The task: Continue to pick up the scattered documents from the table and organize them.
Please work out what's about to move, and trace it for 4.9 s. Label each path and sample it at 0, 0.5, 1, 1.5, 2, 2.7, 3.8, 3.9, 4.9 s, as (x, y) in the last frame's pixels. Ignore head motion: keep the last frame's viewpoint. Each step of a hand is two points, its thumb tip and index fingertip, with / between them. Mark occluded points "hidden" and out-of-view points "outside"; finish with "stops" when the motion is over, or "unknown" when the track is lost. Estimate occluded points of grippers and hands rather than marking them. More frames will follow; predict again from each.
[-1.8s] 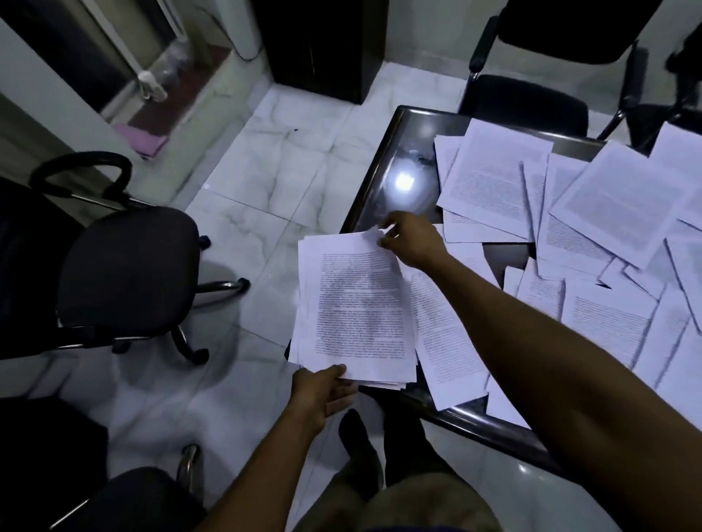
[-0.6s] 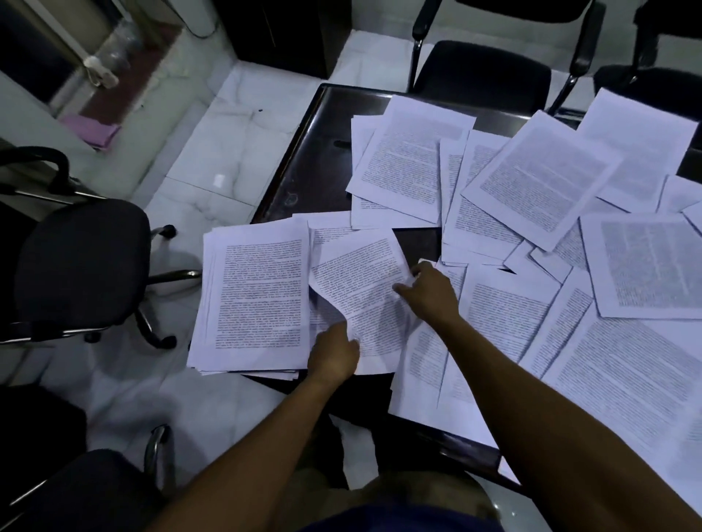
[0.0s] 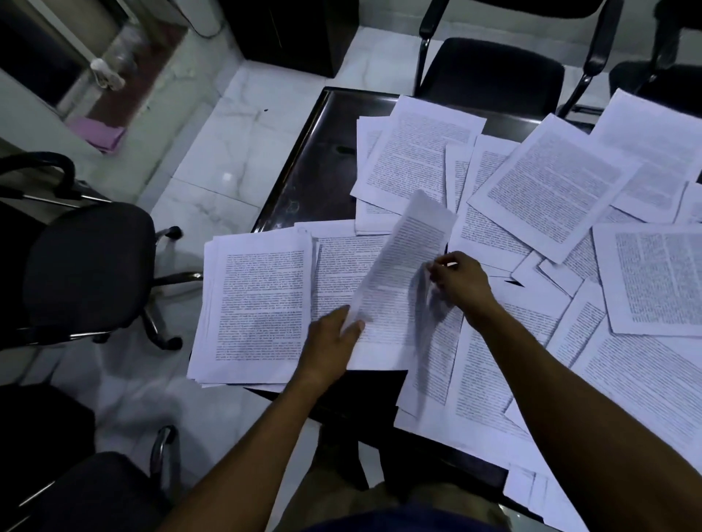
bunch of printed pages: (400, 280) (313, 247) (311, 257) (299, 277) (322, 279) (394, 190) (533, 203) (525, 208) (520, 144)
printed sheet of paper: (342, 274) (342, 274) (308, 252) (295, 252) hidden hidden hidden hidden hidden
left hand: (354, 315)/(359, 307) (281, 287)/(284, 278) (280, 293)/(283, 283) (278, 318)/(292, 299) (298, 273)/(306, 265) (360, 192)/(368, 192) (518, 175)/(506, 169) (509, 181)/(501, 173) (473, 129)/(480, 125)
right hand: (428, 265)/(434, 265) (372, 277)/(401, 280) (420, 234)/(426, 228) (368, 263)/(371, 265) (354, 265)/(371, 265) (437, 162)/(439, 153) (567, 191)/(588, 159) (559, 196)/(579, 161) (574, 93)/(568, 91)

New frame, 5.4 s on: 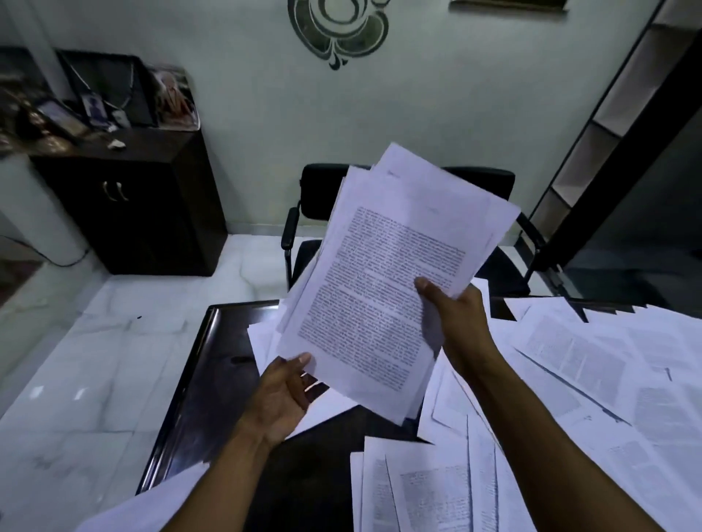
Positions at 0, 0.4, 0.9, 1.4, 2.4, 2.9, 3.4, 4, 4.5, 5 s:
bunch of printed pages: (384, 291) (364, 245) (343, 288) (359, 340) (281, 393) outside outside hidden hidden hidden
bunch of printed pages: (274, 346) (274, 346) (274, 346) (274, 346) (274, 346) (274, 346) (274, 346) (274, 346) (314, 342) (323, 362)
left hand: (312, 350)/(316, 333) (283, 291)/(303, 276) (267, 328)/(272, 301) (270, 359)/(285, 330) (244, 369)/(250, 349) outside outside (249, 427)/(235, 418) (285, 389)/(271, 391) (294, 402)/(286, 416)
right hand: (418, 278)/(420, 267) (398, 242)/(409, 229) (506, 114)/(466, 126) (376, 262)/(398, 260) (315, 350)/(315, 341) outside/(225, 517) outside/(238, 526) (338, 412)/(348, 405) (344, 362)/(356, 370) (354, 390)/(353, 377)

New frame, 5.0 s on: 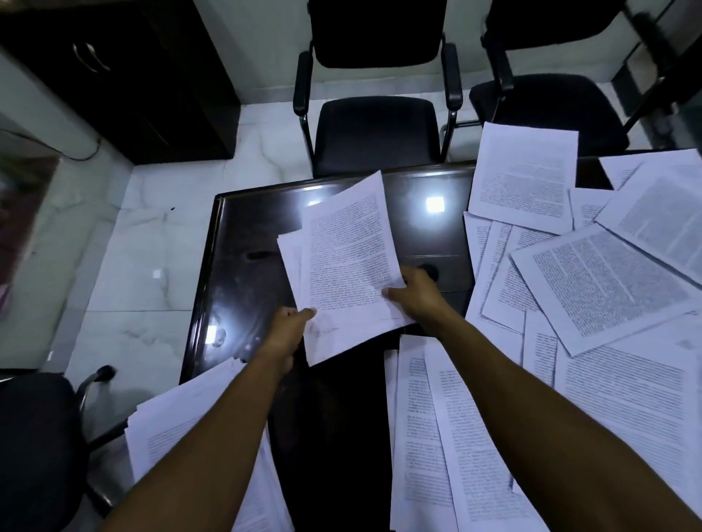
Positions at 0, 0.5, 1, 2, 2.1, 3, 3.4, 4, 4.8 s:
bunch of printed pages: (349, 261) (403, 353) (480, 454) (478, 450) (471, 452) (369, 471) (395, 453) (492, 297) (478, 253)
left hand: (318, 307)/(313, 319) (359, 384)/(365, 358) (423, 450)/(428, 434) (443, 450)/(432, 432) (432, 453)/(424, 437) (352, 484)/(353, 468) (361, 475)/(368, 437) (317, 372)/(347, 343) (252, 268)/(302, 270)
right hand: (386, 292)/(386, 277) (440, 383)/(440, 359) (520, 478)/(529, 450) (514, 468)/(513, 438) (517, 456)/(514, 441) (439, 468)/(440, 467) (434, 458)/(437, 427) (519, 390)/(541, 365) (543, 353)/(565, 342)

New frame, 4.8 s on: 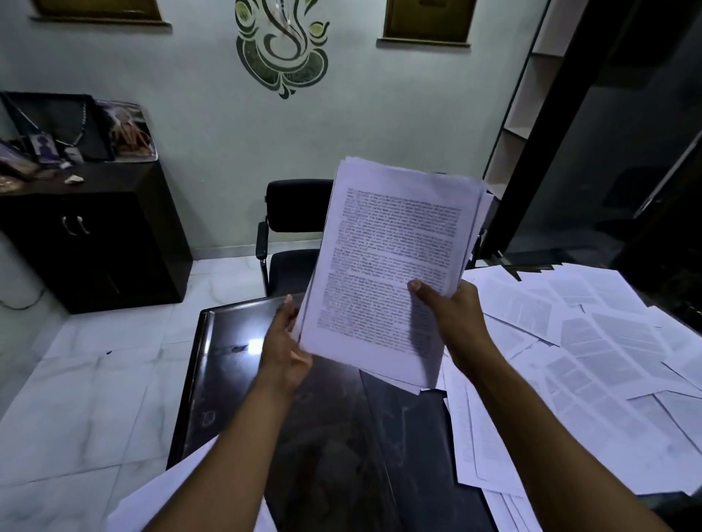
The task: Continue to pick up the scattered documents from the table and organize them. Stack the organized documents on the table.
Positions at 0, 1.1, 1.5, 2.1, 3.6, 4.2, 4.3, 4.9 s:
bunch of printed pages: (389, 272) outside outside hidden hidden hidden hidden hidden
bunch of printed pages: (518, 421) (518, 421) (518, 421) (518, 421) (551, 450) (546, 454) (520, 445) (501, 458)
printed sheet of paper: (579, 416) (579, 416) (579, 416) (579, 416) (579, 416) (579, 416) (579, 416) (528, 409)
left hand: (296, 292)/(316, 297) outside/(178, 523) outside (377, 436)/(359, 417) (496, 461)/(468, 459) (516, 465)/(507, 457) (501, 458)/(490, 453) (490, 488)/(471, 477)
right hand: (411, 283)/(415, 278) (269, 493)/(261, 483) (259, 500)/(264, 485) (444, 422)/(451, 419) (589, 463)/(589, 447) (583, 459)/(575, 454) (579, 445)/(576, 449) (533, 394)/(533, 379)

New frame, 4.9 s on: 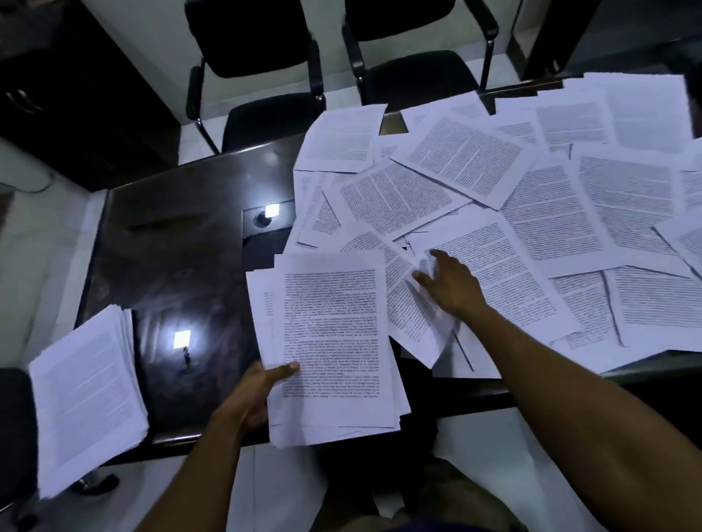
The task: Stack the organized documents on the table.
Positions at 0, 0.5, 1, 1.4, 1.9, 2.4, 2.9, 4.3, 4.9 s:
bunch of printed pages: (332, 342) (329, 353) (321, 339) (323, 335) (329, 319) (290, 269) (206, 233) (110, 222) (74, 373)
printed sheet of paper: (404, 291) (393, 291) (381, 296) (384, 305) hidden hidden hidden hidden hidden
left hand: (301, 369)/(301, 356) (300, 378)/(302, 366) (296, 371)/(298, 358) (306, 362)/(309, 354) (322, 351)/(318, 336) (284, 305)/(292, 288) (184, 256)/(217, 248) (87, 255)/(96, 245) (45, 392)/(54, 383)
right hand: (411, 274)/(433, 254) (393, 267)/(412, 254) (388, 272)/(389, 268) (390, 289)/(390, 287) (363, 272)/(365, 292) (303, 236)/(305, 231) (226, 198)/(228, 195) (129, 188)/(133, 189) (92, 350)/(96, 341)

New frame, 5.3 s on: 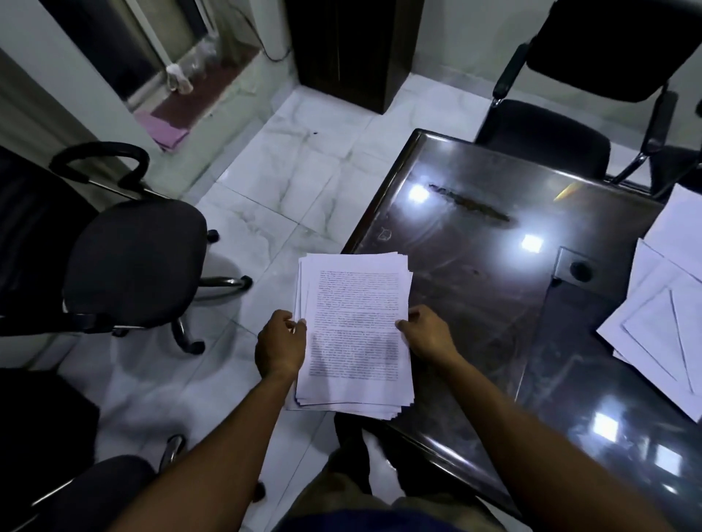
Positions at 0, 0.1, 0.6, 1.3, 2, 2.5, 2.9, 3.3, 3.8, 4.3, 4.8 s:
bunch of printed pages: outside outside outside outside (673, 342) (664, 349) (625, 352) (570, 372) (567, 393) (555, 394) (536, 385)
printed sheet of paper: (680, 225) (680, 225) (680, 225) (680, 225) (680, 225) (680, 225) (680, 225) (680, 225) (680, 225) (680, 225) (549, 242)
left hand: (302, 319)/(294, 319) (306, 309)/(297, 306) (487, 297)/(478, 293) (650, 316)/(620, 304) outside/(675, 294) (690, 324)/(682, 313) (631, 332)/(620, 324) (571, 358)/(562, 353) (580, 374)/(573, 366) (569, 378)/(567, 368) (541, 366)/(533, 354)
right hand: (401, 319)/(406, 317) (412, 315)/(421, 311) (601, 327)/(604, 326) outside outside outside outside outside (692, 385)/outside (686, 352)/(685, 355) (628, 275)/(632, 284)

